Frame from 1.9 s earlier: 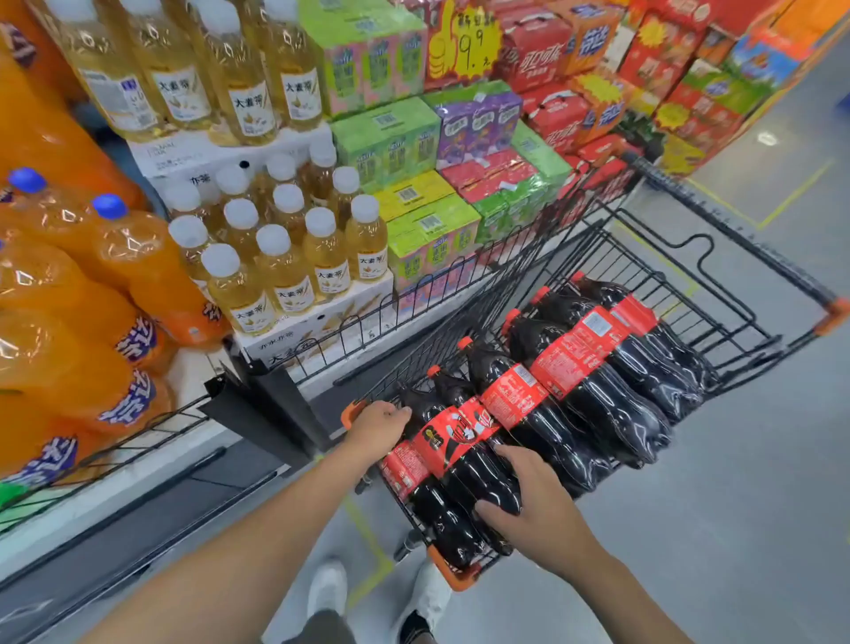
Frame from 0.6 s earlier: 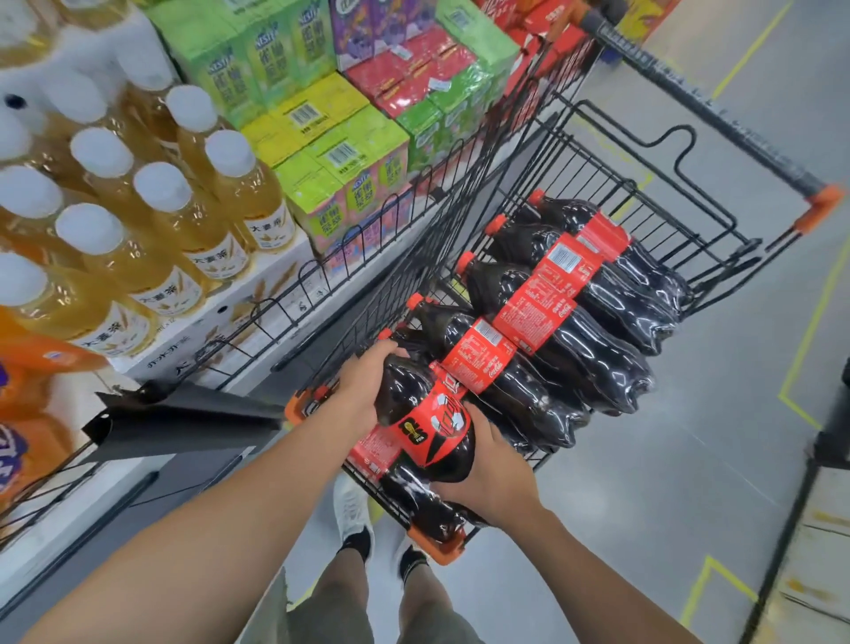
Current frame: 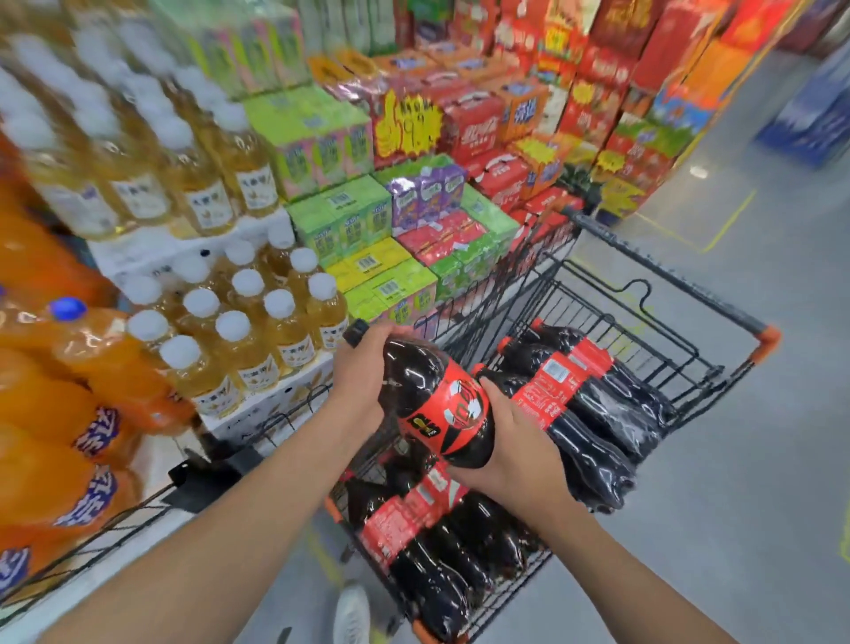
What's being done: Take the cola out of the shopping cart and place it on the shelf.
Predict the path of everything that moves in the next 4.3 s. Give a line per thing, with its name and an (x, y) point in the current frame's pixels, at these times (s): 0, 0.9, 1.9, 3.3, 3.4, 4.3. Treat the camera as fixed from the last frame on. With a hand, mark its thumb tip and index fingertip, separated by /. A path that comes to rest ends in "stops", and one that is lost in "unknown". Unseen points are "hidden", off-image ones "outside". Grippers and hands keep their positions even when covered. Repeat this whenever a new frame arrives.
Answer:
large cola bottle with black cap: (432, 396) outside hidden outside outside outside
left hand: (396, 323)/(409, 336) outside unknown
right hand: (441, 468)/(484, 374) outside/(16, 600) unknown

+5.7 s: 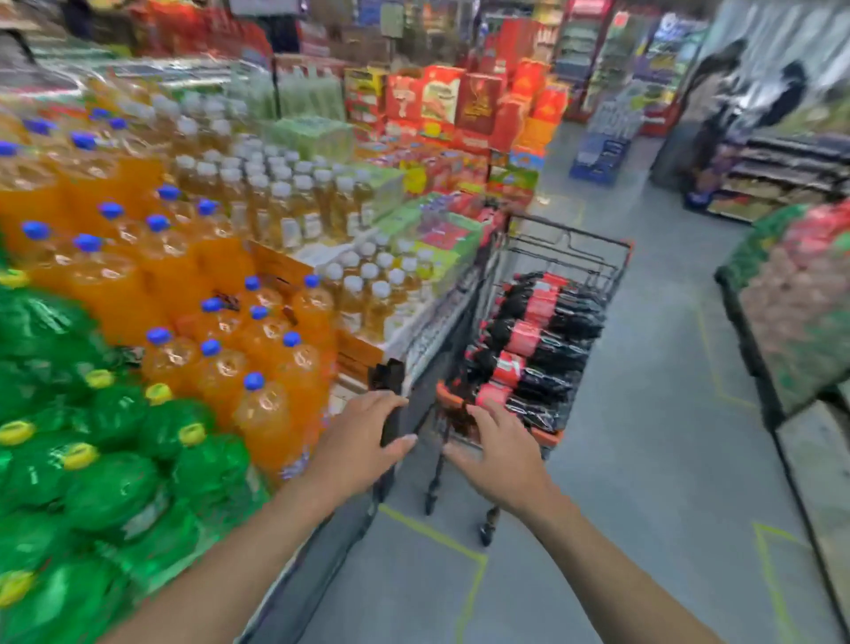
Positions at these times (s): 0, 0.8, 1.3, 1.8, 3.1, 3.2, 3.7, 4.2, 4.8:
large cola bottle with red cap: (531, 343) (531, 343) (531, 343) (531, 343) (535, 330) (534, 323) (518, 272) (493, 269) (432, 356)
left hand: (417, 435)/(406, 401) (527, 367)/(522, 349) (535, 323)/(527, 312) (518, 298)/(500, 305) (505, 288)/(504, 302) (504, 279)/(501, 293) (487, 226)/(488, 231) (481, 214)/(491, 220) (442, 316)/(441, 321)
right hand: (444, 443)/(467, 411) (556, 380)/(566, 362) (561, 328)/(567, 314) (570, 325)/(567, 302) (570, 318)/(563, 280) (569, 313)/(563, 274) (548, 273)/(549, 229) (546, 284)/(532, 224) (510, 357)/(473, 287)

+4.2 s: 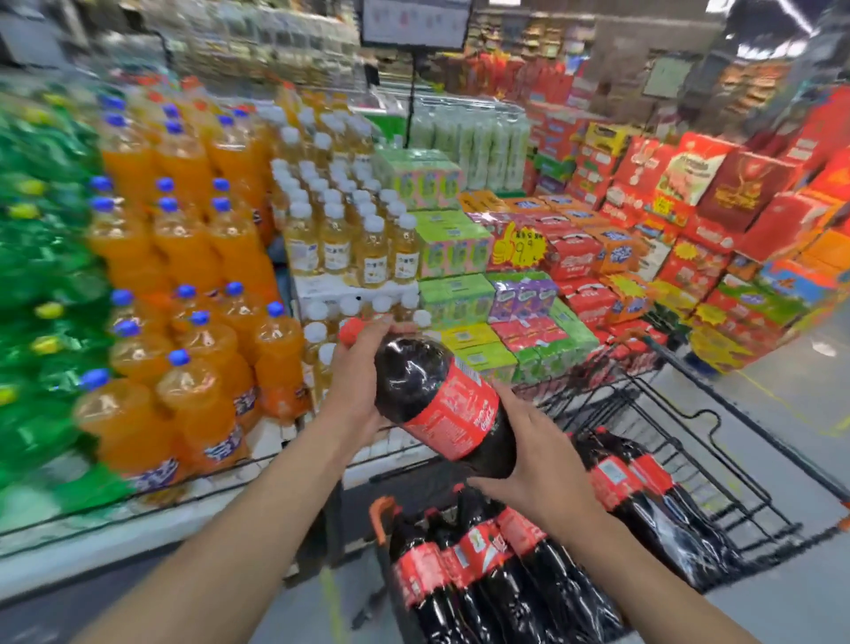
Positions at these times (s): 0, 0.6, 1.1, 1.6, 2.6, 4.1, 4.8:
large cola bottle with red cap: (445, 405) (101, 516) outside outside outside outside outside
left hand: (394, 321)/(409, 337) outside/(15, 447) outside unknown
right hand: (466, 483)/(495, 373) (207, 566)/(195, 421) outside outside outside outside outside

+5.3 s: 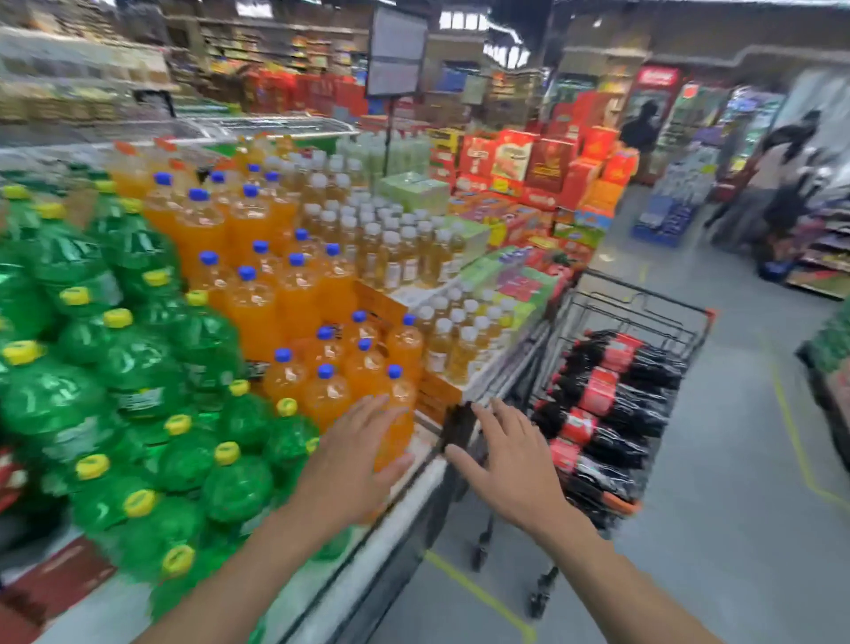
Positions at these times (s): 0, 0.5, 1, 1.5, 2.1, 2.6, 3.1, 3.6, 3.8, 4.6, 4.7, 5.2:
large cola bottle with red cap: (604, 396) (604, 396) (604, 396) (604, 396) (604, 393) (597, 401) (602, 396) (607, 360) (607, 330) (530, 316) (510, 325) (384, 410)
left hand: (414, 451)/(403, 405) (619, 464)/(605, 418) (640, 388)/(627, 361) (627, 364)/(611, 349) (581, 361)/(557, 377) (573, 366)/(573, 376) (577, 362)/(579, 361) (587, 323)/(592, 322) (589, 293)/(598, 292) (504, 271)/(515, 278) (484, 277)/(494, 287) (309, 375)/(343, 392)
right hand: (449, 441)/(472, 402) (671, 470)/(676, 437) (690, 394)/(695, 381) (672, 364)/(673, 357) (632, 379)/(624, 361) (622, 389)/(614, 359) (627, 395)/(619, 363) (631, 364)/(623, 336) (630, 343)/(624, 311) (556, 345)/(543, 293) (537, 356)/(521, 302) (436, 447)/(382, 365)

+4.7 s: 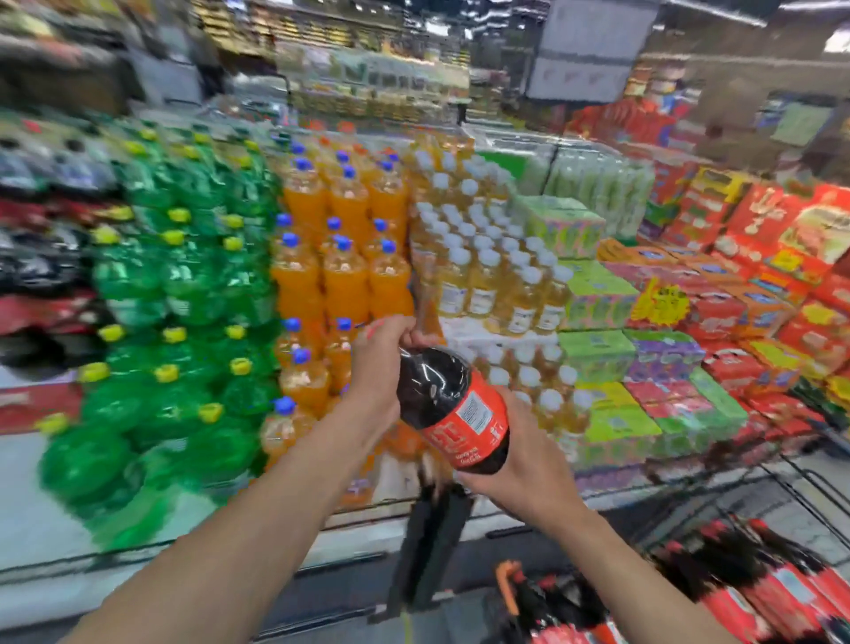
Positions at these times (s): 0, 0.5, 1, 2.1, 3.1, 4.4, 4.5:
large cola bottle with red cap: (453, 409) (98, 399) outside outside outside outside outside
left hand: (420, 325)/(412, 341) (18, 309)/outside outside unknown
right hand: (455, 473)/(483, 387) (149, 474)/(170, 351) outside outside outside outside outside

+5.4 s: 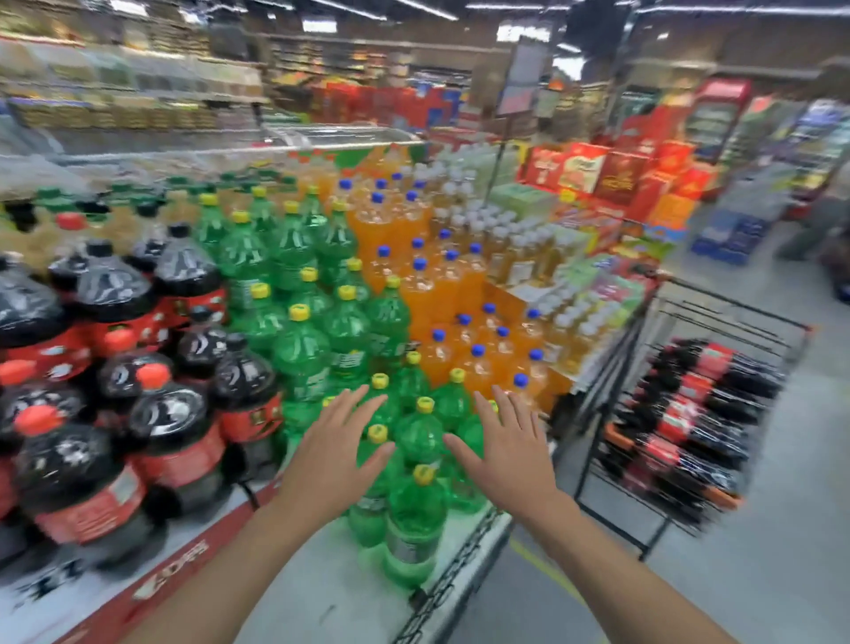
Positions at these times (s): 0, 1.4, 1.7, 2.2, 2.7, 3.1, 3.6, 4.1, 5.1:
large cola bottle with red cap: (717, 368) (717, 368) (717, 368) (717, 368) (717, 368) (718, 368) (710, 375) (713, 367) (716, 310)
left hand: (393, 438)/(381, 391) (783, 457)/(767, 428) (766, 410)/(753, 391) (755, 380)/(739, 367) (721, 343)/(701, 344) (689, 341)/(674, 361) (687, 345)/(681, 363) (683, 336)/(678, 353) (683, 284)/(681, 296)
right hand: (446, 431)/(476, 387) (839, 483)/(849, 466) (813, 430)/(823, 418) (792, 385)/(790, 379) (757, 362)/(758, 356) (745, 361)/(752, 352) (741, 378)/(746, 350) (746, 372)/(751, 351) (761, 325)/(754, 294)

